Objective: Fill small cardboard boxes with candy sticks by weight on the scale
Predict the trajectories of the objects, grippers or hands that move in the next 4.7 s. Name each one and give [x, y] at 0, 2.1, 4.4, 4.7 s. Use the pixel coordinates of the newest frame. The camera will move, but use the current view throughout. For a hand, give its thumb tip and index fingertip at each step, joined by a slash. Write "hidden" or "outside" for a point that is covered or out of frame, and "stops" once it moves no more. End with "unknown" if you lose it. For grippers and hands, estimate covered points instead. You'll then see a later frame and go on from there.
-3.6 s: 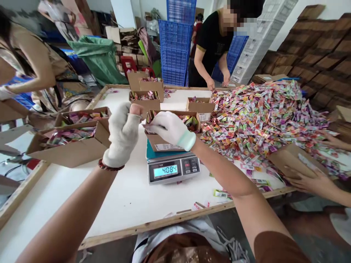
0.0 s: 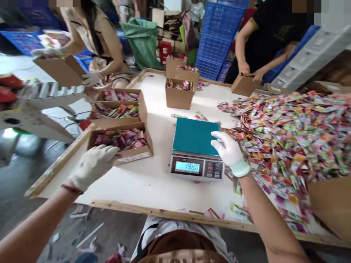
cardboard box of candy sticks: [120, 143] [140, 122] stops
cardboard box of candy sticks: hidden [278, 137] [216, 133] [216, 133]
bunch of candy sticks: hidden hidden [344, 127] [318, 149]
right hand: [210, 142]/[209, 134] [280, 143]/[285, 150] [342, 124]/[348, 122] [314, 140]/[307, 138]

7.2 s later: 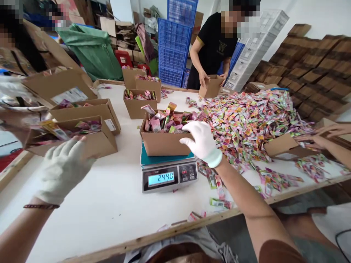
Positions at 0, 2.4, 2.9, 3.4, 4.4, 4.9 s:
cardboard box of candy sticks: [72, 139] [69, 125] stops
cardboard box of candy sticks: hidden hidden [294, 191] [294, 191] [278, 180] [274, 176]
right hand: [182, 137]/[182, 129] [227, 94]/[223, 95] unknown

